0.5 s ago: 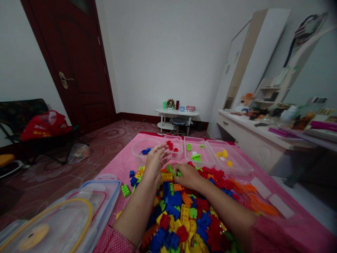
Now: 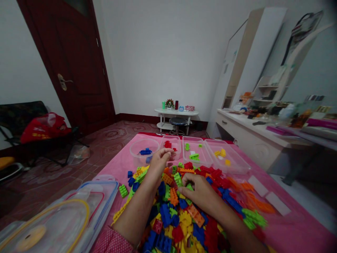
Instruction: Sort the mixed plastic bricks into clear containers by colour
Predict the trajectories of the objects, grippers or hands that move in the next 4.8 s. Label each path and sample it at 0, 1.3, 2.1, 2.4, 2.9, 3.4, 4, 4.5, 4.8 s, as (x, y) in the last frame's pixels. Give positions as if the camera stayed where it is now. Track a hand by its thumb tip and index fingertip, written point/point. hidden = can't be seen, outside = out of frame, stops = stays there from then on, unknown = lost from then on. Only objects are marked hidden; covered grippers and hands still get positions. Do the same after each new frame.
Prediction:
bunch of small green bricks: hidden (175, 155) (175, 153) (175, 153) (174, 153) (174, 153) (174, 167) (169, 168) (167, 174)
left hand: (174, 152)/(174, 151) (181, 158)/(179, 157) (180, 155)/(178, 158) (179, 155)/(179, 156) (179, 155)/(179, 156) (179, 155)/(178, 154) (175, 172)/(178, 165) (171, 171)/(172, 165) (164, 171)/(173, 169)
right hand: (182, 188)/(185, 189) (192, 194)/(183, 189) (205, 206)/(195, 186) (197, 202)/(184, 188) (197, 198)/(185, 190) (192, 185)/(187, 180) (197, 194)/(180, 180) (190, 188)/(176, 181) (184, 191)/(177, 185)

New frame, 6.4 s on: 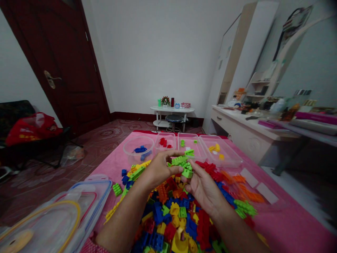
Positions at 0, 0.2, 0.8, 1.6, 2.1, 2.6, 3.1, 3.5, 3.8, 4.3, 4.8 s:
bunch of small green bricks: (183, 165) (187, 167) (197, 145) (190, 150) stops
bunch of small red bricks: hidden hidden hidden hidden (200, 168) (200, 170) (192, 172) (190, 168) (183, 170) (170, 156) (161, 155)
left hand: (185, 170)/(186, 155) (190, 176)/(191, 153) (172, 153)/(173, 144) (180, 170)/(181, 161) (187, 185)/(188, 173) (186, 183)/(188, 173) (187, 181)/(187, 172) (185, 155)/(187, 155) (183, 155)/(192, 162) (168, 149)/(175, 149) (155, 148)/(158, 149)
right hand: (189, 161)/(184, 162) (190, 160)/(186, 162) (193, 140)/(195, 141) (202, 169)/(197, 160) (201, 181)/(201, 175) (202, 173)/(197, 161) (197, 179)/(190, 167) (190, 173)/(184, 164) (183, 172)/(179, 165) (191, 165)/(186, 163) (187, 172)/(182, 171)

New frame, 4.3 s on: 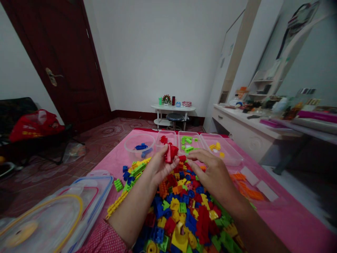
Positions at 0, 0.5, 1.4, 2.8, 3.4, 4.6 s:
bunch of small red bricks: (171, 153) (162, 152) (163, 137) (165, 141) stops
bunch of long orange bricks: hidden hidden hidden (177, 166) (187, 161) (181, 164)
left hand: (169, 146)/(175, 146) (156, 145)/(159, 146) (163, 124)/(163, 126) (167, 177)/(166, 175) (171, 161)/(169, 159) (177, 170)/(178, 153)
right hand: (191, 162)/(186, 160) (187, 168)/(183, 168) (193, 163)/(187, 165) (186, 174)/(177, 165) (186, 163)/(185, 159) (184, 168)/(179, 161)

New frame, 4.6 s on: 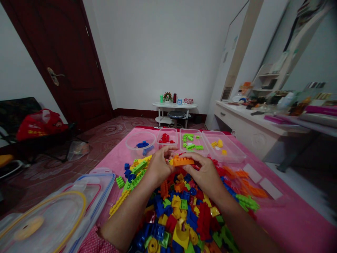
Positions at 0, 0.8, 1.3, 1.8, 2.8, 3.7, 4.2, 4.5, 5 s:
bunch of long orange bricks: (182, 162) (181, 162) (192, 159) (212, 164) (244, 174) stops
bunch of long green bricks: hidden hidden hidden hidden hidden (197, 184) (194, 165) (190, 164) (204, 157)
left hand: (178, 168)/(179, 150) (177, 165)/(181, 158) (183, 168)/(183, 167) (193, 185)/(196, 174) (189, 184)/(184, 166) (158, 191)/(164, 170) (183, 168)/(184, 164) (191, 163)/(192, 162) (183, 161)/(183, 157)
right hand: (185, 165)/(180, 159) (183, 169)/(176, 157) (189, 159)/(187, 157) unknown

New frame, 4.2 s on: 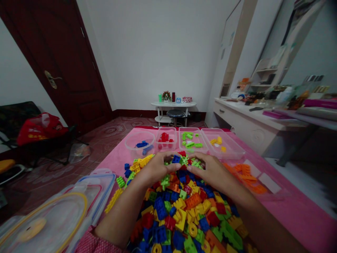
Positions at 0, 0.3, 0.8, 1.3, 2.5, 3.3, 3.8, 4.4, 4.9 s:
bunch of long green bricks: (192, 162) (188, 162) (202, 154) (195, 140) (189, 140) stops
small green brick: hidden hidden hidden hidden hidden (175, 169) (173, 167) (172, 161) (171, 158)
bunch of red bricks: hidden hidden hidden hidden hidden hidden (202, 165) (196, 167) (184, 164)
left hand: (181, 166)/(183, 162) (188, 161)/(190, 160) (182, 159)/(182, 155) (185, 164)/(184, 161) (174, 156)/(176, 155) (179, 174)/(177, 164) (174, 169)/(177, 166) (176, 160)/(179, 157) (180, 157)/(182, 154)
right hand: (189, 167)/(186, 160) (187, 161)/(184, 157) (202, 150)/(200, 153) (199, 131)/(199, 134) (187, 178)/(171, 171) (205, 172)/(200, 161) (207, 166)/(200, 160) (192, 171)/(186, 166) (184, 166)/(185, 158)

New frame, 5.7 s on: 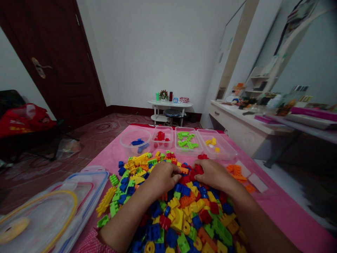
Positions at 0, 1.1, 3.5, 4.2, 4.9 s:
bunch of red bricks: (198, 169) (191, 156) hidden (157, 143) (157, 143)
left hand: (179, 177)/(182, 177) (172, 149)/(176, 157) (160, 141)/(166, 141) (173, 156)/(174, 153) (170, 145)/(176, 150)
right hand: (197, 175)/(194, 170) (185, 154)/(184, 150) (160, 154)/(157, 154) (178, 181)/(174, 169) (180, 170)/(177, 159)

